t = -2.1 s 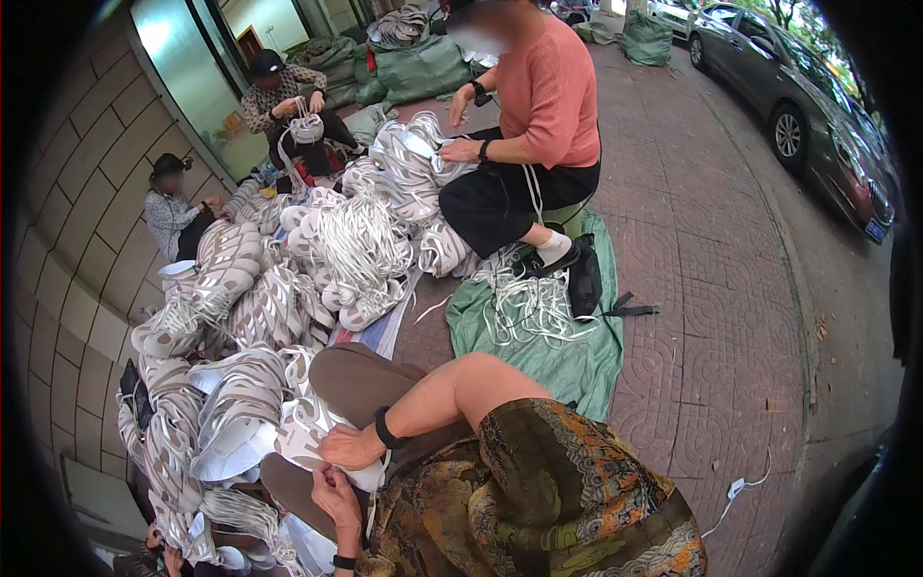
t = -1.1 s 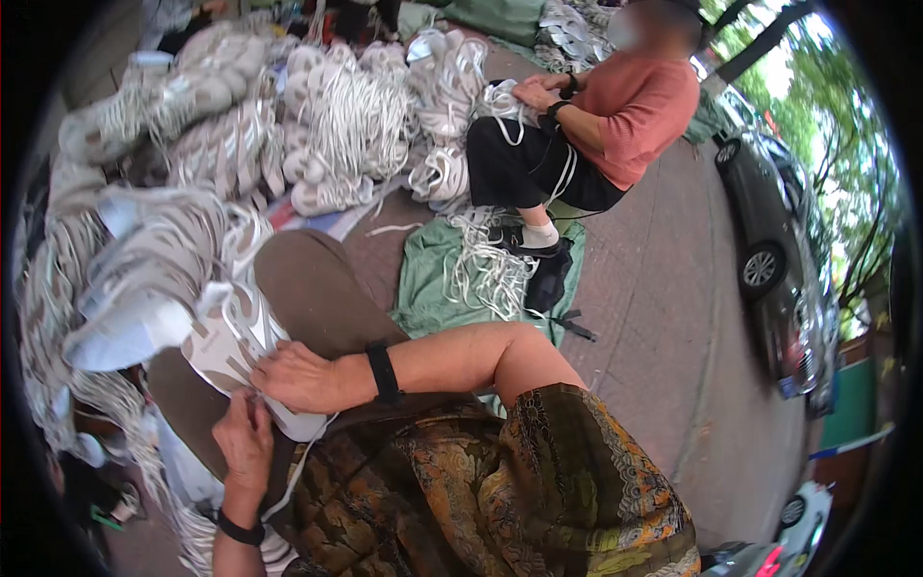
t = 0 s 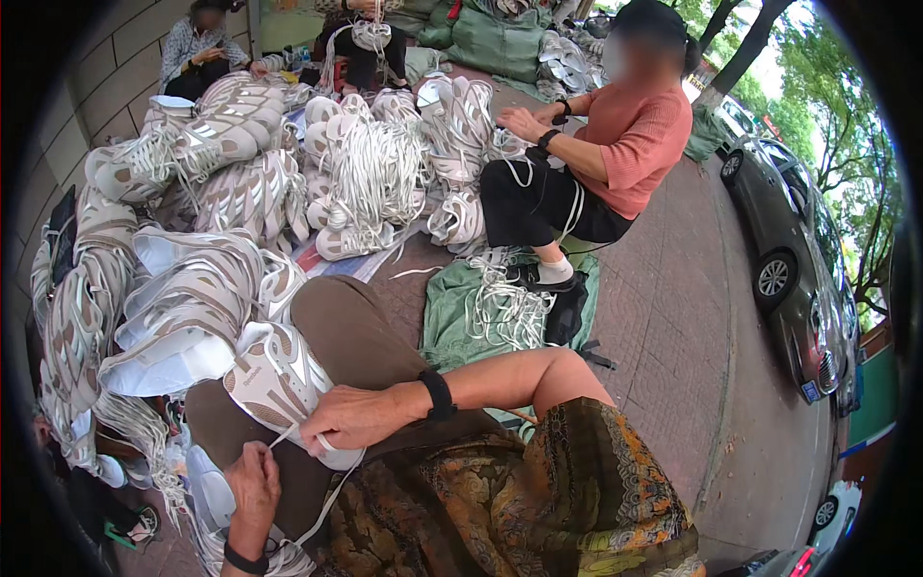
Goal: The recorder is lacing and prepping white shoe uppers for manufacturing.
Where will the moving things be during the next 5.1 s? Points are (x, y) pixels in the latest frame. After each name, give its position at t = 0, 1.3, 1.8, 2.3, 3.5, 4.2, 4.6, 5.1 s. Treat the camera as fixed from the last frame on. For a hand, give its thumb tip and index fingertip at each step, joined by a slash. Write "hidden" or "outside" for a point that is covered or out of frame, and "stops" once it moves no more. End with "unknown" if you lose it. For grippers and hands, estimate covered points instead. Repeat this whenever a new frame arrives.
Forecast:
white flat shoelace: (288, 431) (318, 406) (332, 417) (310, 403) (311, 402) (298, 424) (286, 442) (293, 431)
right hand: (323, 443)/(319, 445) (587, 184)/(584, 202) (674, 190)/(672, 199) (460, 328)/(458, 318) (428, 284)/(411, 279) (634, 189)/(631, 182) (704, 219)/(705, 212) (698, 193)/(696, 190)

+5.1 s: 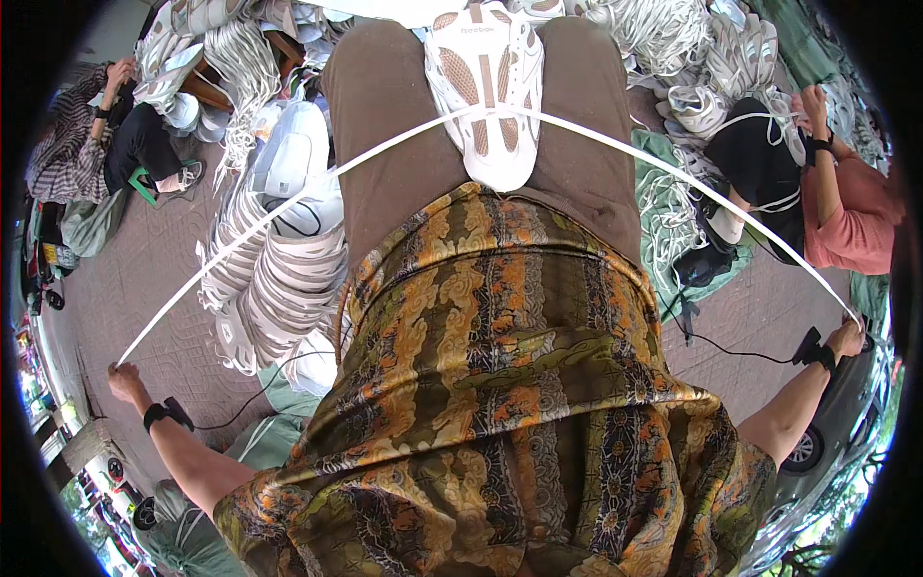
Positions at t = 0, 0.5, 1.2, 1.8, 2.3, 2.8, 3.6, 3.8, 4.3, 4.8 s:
white and beige shoe upper: (487, 94) (487, 94) (501, 97) (499, 94) (498, 101) (493, 94) (498, 85) (490, 89) (507, 97) (499, 99)
white flat shoelace: (490, 110) (502, 114) (505, 119) (504, 119) (504, 124) (489, 125) (501, 130) (502, 138) (515, 126) (506, 127)
left hand: (119, 346)/(115, 342) (300, 130)/(305, 116) (444, 104)/(455, 102) (454, 110)/(463, 106) (451, 119)/(460, 109) (455, 124)/(466, 99) (473, 115)/(483, 105) (459, 121)/(473, 110) (467, 107)/(481, 93) (466, 121)/(483, 91)
right hand: (857, 327)/(858, 324) (649, 122)/(642, 117) (539, 106)/(548, 104) (544, 118)/(535, 110) (541, 113)/(537, 108) (541, 122)/(533, 107) (507, 107)/(505, 100) (503, 109)/(506, 104) (543, 118)/(528, 100) (534, 120)/(511, 93)

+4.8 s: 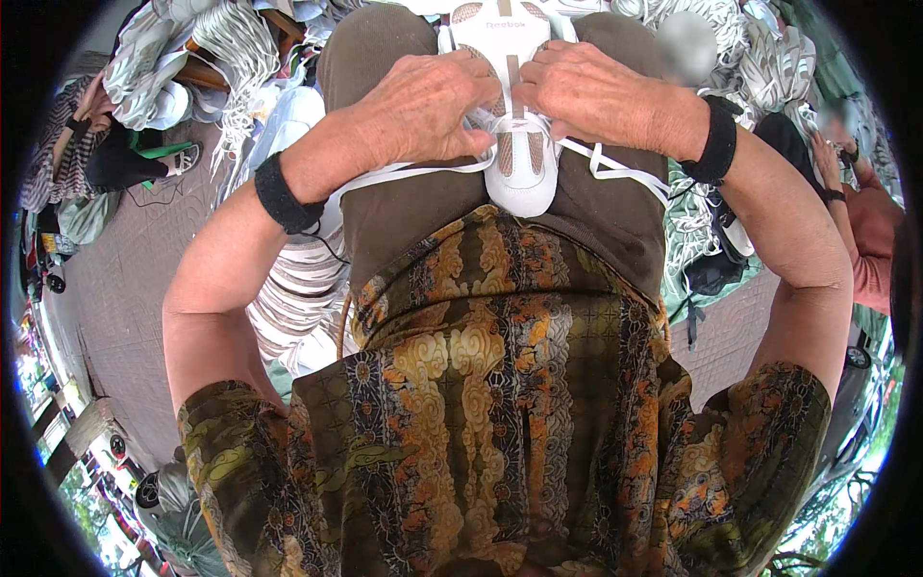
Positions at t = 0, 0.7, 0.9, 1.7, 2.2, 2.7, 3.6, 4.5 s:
white flat shoelace: (518, 125) (528, 127) (535, 128) (561, 127) (572, 129) (535, 127) (519, 133) (520, 131)
left hand: (472, 129)/(493, 92) (490, 129)/(488, 114) (495, 127)/(498, 117) (494, 128)/(528, 116) (515, 129)/(521, 122) (489, 133)/(506, 114) (483, 142)/(478, 123) (491, 126)/(479, 130)
right hand: (553, 126)/(527, 94) (560, 127)/(543, 102) (567, 129)/(560, 108) (563, 110)/(570, 107) (566, 101)/(574, 102) (554, 59)/(563, 68) (527, 68)/(528, 87) (512, 74)/(513, 84)

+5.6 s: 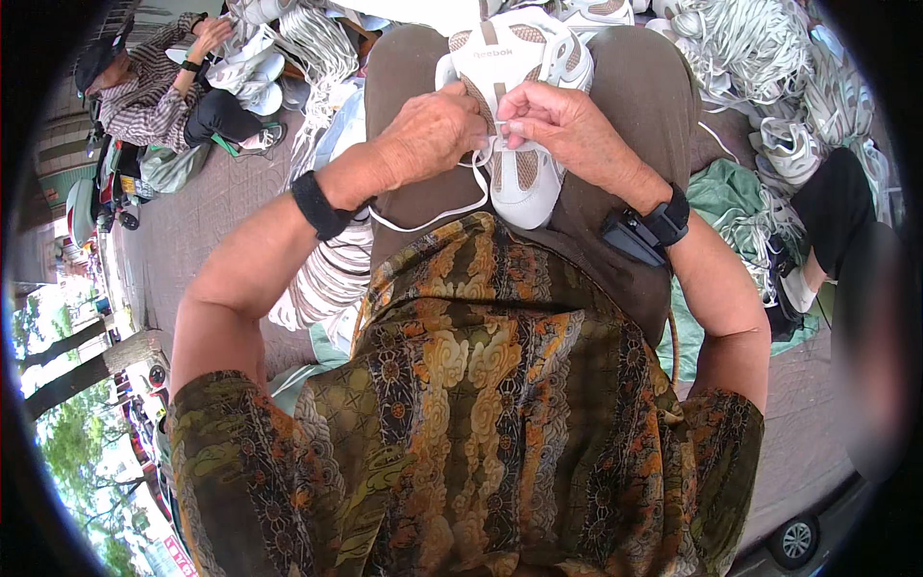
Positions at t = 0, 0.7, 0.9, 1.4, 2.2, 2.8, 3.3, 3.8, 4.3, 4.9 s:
white and beige shoe upper: (513, 110) (514, 115) (509, 113) (513, 115) (493, 110) (443, 109) (443, 109) (443, 109) (524, 116) (526, 101)
white flat shoelace: (505, 141) (513, 141) (510, 140) (513, 140) (510, 140) (494, 139) (503, 143) (477, 128) outside outside
left hand: (478, 144)/(473, 135) (489, 134)/(484, 139) (488, 131)/(484, 135) (490, 133)/(484, 136) (490, 77)/(496, 80) (479, 2)/(494, 10) (493, 8)/(509, 16) unknown
right hand: (511, 124)/(503, 118) (518, 125)/(512, 120) (518, 124)/(510, 118) (516, 125)/(508, 120) (540, 106)/(521, 91) (511, 23)/(512, 14) (508, 10)/(514, 6) (534, 35)/(527, 36) (452, 119)/(451, 97) (487, 125)/(496, 127)

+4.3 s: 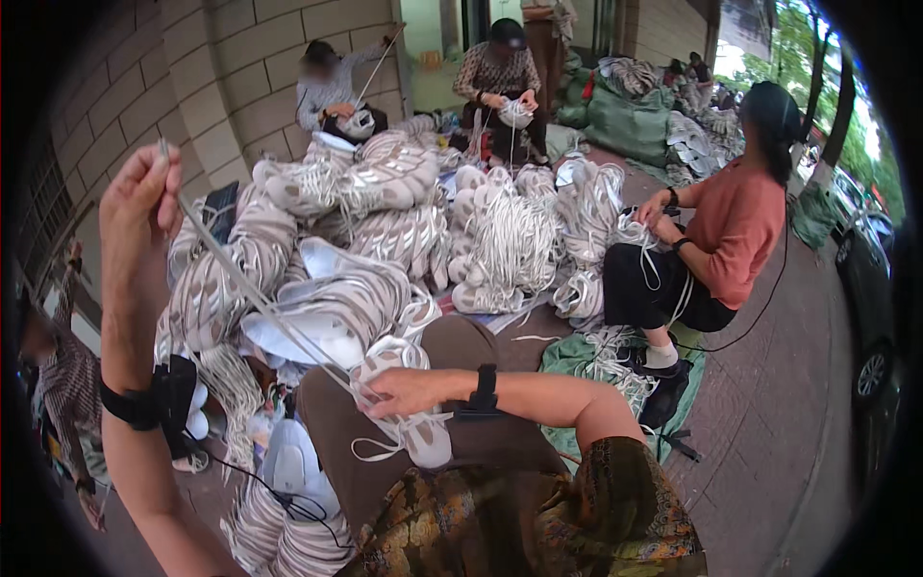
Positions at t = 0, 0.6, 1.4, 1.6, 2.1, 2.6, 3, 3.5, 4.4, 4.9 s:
white flat shoelace: (296, 335) (286, 339) (418, 408) (420, 412) (423, 408) (426, 407) (421, 412) (413, 413) (393, 390) (405, 413)
left hand: (160, 160)/(176, 152) (125, 159)/(139, 149) (403, 467)/(411, 452) (425, 465)/(434, 447) (403, 447)/(393, 441) (402, 435)/(397, 436) (389, 438)/(392, 438) (375, 429)/(376, 417) (414, 418)/(414, 416) (423, 456)/(426, 438)
right hand: (368, 414)/(360, 404) (385, 414)/(389, 414) (373, 395)/(391, 402) (355, 382)/(376, 393) (337, 348)/(350, 369) (336, 346)/(350, 365) (314, 341)/(328, 363) (307, 309)/(314, 333) (322, 314)/(329, 335) (333, 316)/(341, 341)

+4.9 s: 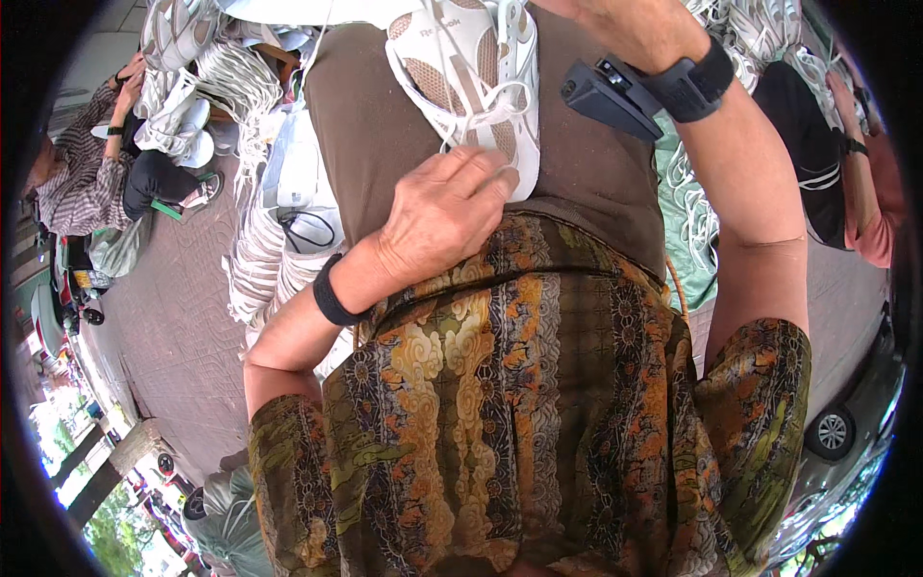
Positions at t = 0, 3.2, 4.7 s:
white flat shoelace: (476, 110) (503, 70) (462, 95)
left hand: (494, 192)/(511, 165) (220, 77)/(227, 64) (412, 113)/(418, 97)
right hand: outside (700, 35)/(698, 31) (476, 124)/(474, 118)

